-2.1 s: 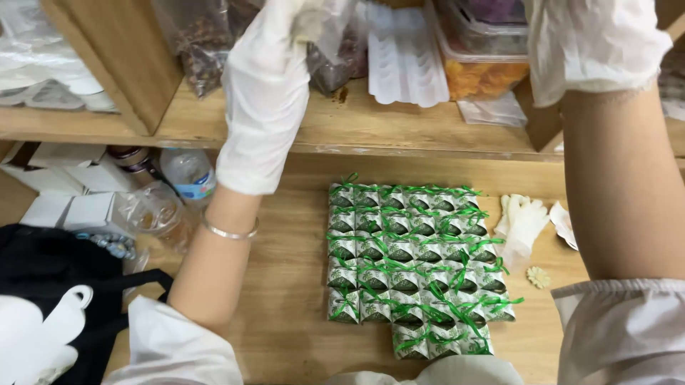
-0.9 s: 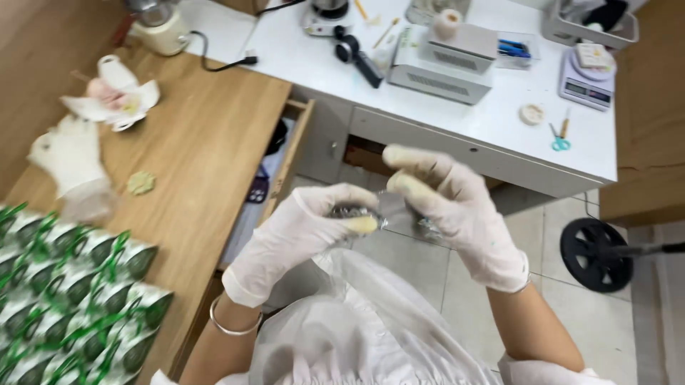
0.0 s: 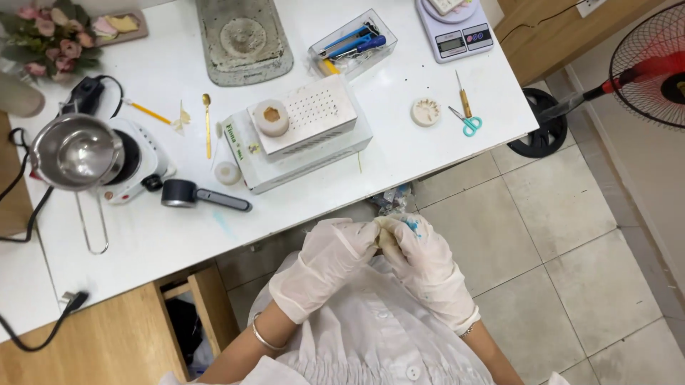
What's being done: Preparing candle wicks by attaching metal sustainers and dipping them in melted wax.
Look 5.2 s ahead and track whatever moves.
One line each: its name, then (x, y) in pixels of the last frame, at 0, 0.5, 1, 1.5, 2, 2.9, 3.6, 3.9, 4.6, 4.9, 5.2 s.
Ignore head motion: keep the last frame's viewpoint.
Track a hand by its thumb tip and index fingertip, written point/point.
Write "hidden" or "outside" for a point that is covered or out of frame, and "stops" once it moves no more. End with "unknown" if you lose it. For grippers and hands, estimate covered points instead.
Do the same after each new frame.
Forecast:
clear plastic bag of metal wick sustainers: (327, 298) (371, 237) (410, 182) (411, 168) (406, 160) (389, 148) (378, 147) (376, 147) (372, 143) (360, 133) (364, 132)
small teal-handled scissors: (468, 122) (468, 122) (468, 122) (468, 122) (468, 122) (468, 209) (471, 212) (472, 220) (484, 196) (442, 207) (422, 203)
left hand: (372, 245)/(371, 240) (386, 198)/(385, 193) (413, 167)/(409, 163) (406, 128)/(417, 124) (379, 96)/(404, 110) (404, 171)/(378, 124) (395, 169)/(367, 127) (394, 169)/(365, 127) (393, 166)/(358, 121) (385, 154)/(344, 113) (398, 157)/(343, 102)
right hand: (382, 242)/(381, 225) (397, 198)/(397, 190) (456, 135)/(448, 135) (435, 135)/(428, 132) (442, 138)/(444, 130) (469, 216)/(478, 214) (468, 217)/(479, 219) (466, 226)/(480, 233) (486, 209)/(475, 201) (436, 221)/(431, 211) (413, 222)/(424, 212)

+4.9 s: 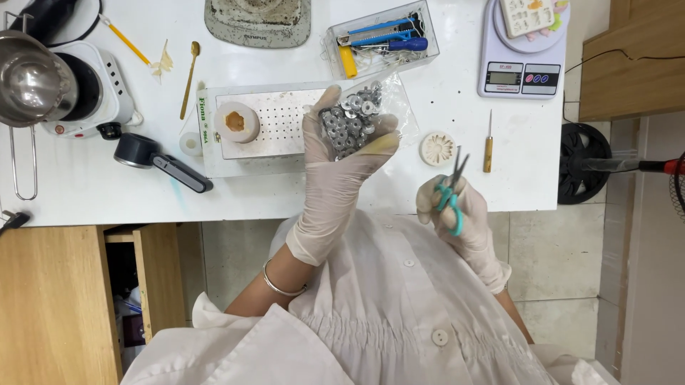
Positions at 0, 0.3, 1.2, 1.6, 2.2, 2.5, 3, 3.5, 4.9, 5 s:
clear plastic bag of metal wick sustainers: (361, 118) (367, 119) (374, 115) (376, 115) (377, 114) (375, 116) (373, 117) (371, 119) (350, 94) (358, 108)
small teal-handled scissors: (451, 194) (430, 193) (427, 183) (429, 183) (431, 182) (430, 183) (427, 182) (426, 182) (387, 144) (387, 148)
left hand: (390, 143)/(341, 93) (406, 150)/(340, 82) (409, 153)/(352, 79) (408, 159)/(355, 83) (409, 157)/(358, 85) (407, 157)/(358, 87) (405, 159)/(357, 92) (401, 152)/(359, 92) (370, 117)/(343, 78) (374, 130)/(352, 94)
right hand: (445, 213)/(438, 197) (421, 217)/(431, 201) (420, 203)/(426, 202) (422, 202)/(426, 204) (423, 201)/(426, 203) (424, 202)/(427, 204) (420, 203)/(425, 205) (420, 202)/(424, 206) (385, 145)/(399, 143) (383, 148)/(394, 149)

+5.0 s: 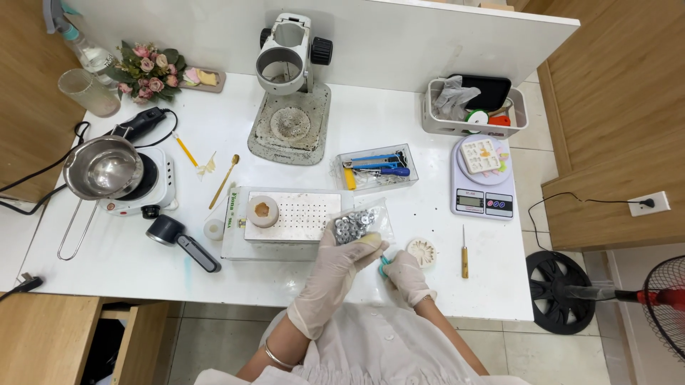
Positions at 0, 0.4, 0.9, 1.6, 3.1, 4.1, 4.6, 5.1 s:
clear plastic bag of metal wick sustainers: (360, 225) (363, 225) (377, 237) (387, 246) (375, 233) (379, 247) stops
left hand: (370, 239)/(356, 216) (373, 241)/(360, 219) (388, 260)/(373, 225) (403, 271)/(386, 235) (366, 234)/(367, 219) (388, 250)/(377, 244) (391, 249)/(374, 232) (388, 251)/(384, 227)
right hand: (382, 267)/(391, 269) (396, 253)/(407, 228) (412, 255)/(412, 242) (426, 248)/(422, 247) (418, 254)/(414, 245) (419, 252)/(418, 248) (417, 252)/(414, 248) (420, 260)/(416, 255)

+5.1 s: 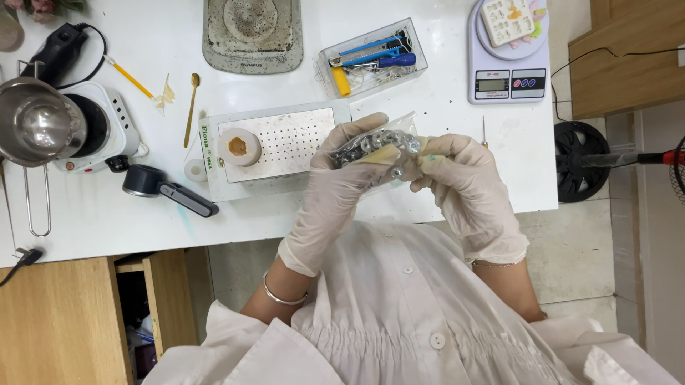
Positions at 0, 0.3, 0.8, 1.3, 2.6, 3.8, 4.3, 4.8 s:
clear plastic bag of metal wick sustainers: (378, 151) (387, 158) (393, 159) (391, 159) (413, 179) (402, 160) stops
single metal wick sustainer: hidden hidden hidden (418, 178) (497, 73) (461, 135) (465, 131) (468, 135)
left hand: (388, 152)/(380, 119) (395, 190)/(393, 133) (400, 189)/(392, 135) (405, 179)/(387, 137) (406, 164)/(403, 156) (391, 187)/(378, 174) (367, 62)/(370, 62) (360, 57)/(362, 52)
right hand: (429, 156)/(424, 150) (429, 170)/(422, 160) (430, 180)/(438, 165) (428, 181)/(430, 169) (498, 83)/(502, 82) (469, 139)/(467, 129) (473, 134)/(469, 126) (478, 136)/(475, 128)

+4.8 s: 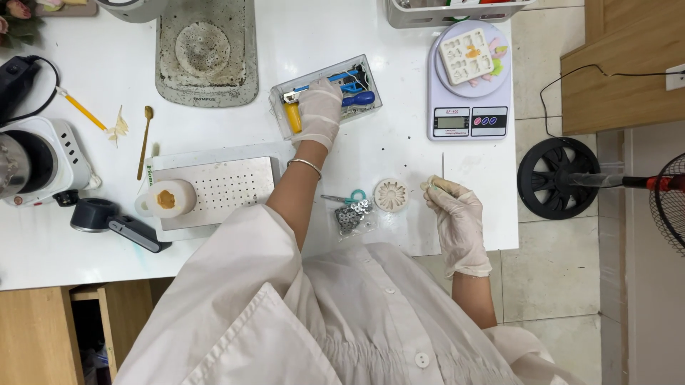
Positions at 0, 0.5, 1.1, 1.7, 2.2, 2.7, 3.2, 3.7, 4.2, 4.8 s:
single metal wick sustainer: (426, 186) (425, 189) (422, 189) (420, 168) (408, 170) (395, 172) (401, 159) (404, 167) (406, 176) (381, 166)
short white candle wick: hidden hidden hidden (375, 73) (387, 113) (386, 107) (413, 134) (446, 156) (485, 183) (463, 172)
left hand: (325, 99)/(327, 92) (330, 98)/(334, 80) (343, 86)/(336, 85) (354, 100)/(372, 111) (372, 147)/(405, 150) (360, 146)/(385, 139) (375, 158)/(392, 156) (379, 168)/(399, 165) (392, 188)/(399, 161) (369, 172)/(370, 154)
right hand: (435, 190)/(434, 179) (434, 191)/(434, 182) (431, 190)/(429, 180) (416, 179)/(419, 156) (387, 176)/(401, 166) (394, 180)/(408, 161) (409, 167)/(420, 158) (410, 168)/(417, 138) (447, 175)/(458, 150) (435, 190)/(431, 159)

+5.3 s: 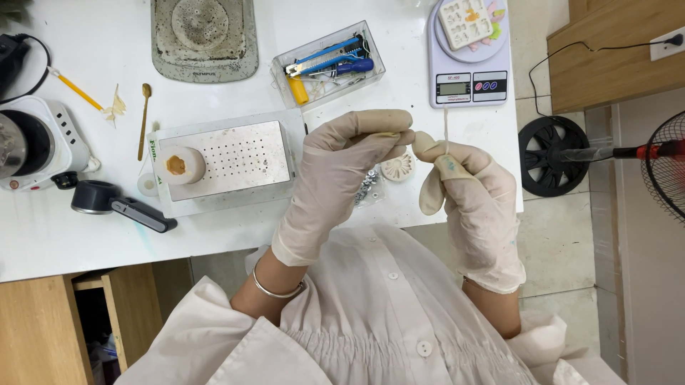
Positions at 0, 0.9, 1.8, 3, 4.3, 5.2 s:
short white candle wick: (446, 137) (423, 177) (441, 167) (343, 230) (138, 268) (132, 274)
left hand: (389, 135)/(396, 116) (412, 164)/(417, 147) (434, 180)/(435, 177) (314, 227)/(317, 217) (95, 259)/(123, 232) (101, 263)/(106, 247)
right hand: (450, 162)/(431, 151) (430, 206)/(420, 190) (437, 210)/(427, 210) (369, 256)/(354, 234) (162, 293)/(160, 295) (161, 301)/(162, 305)

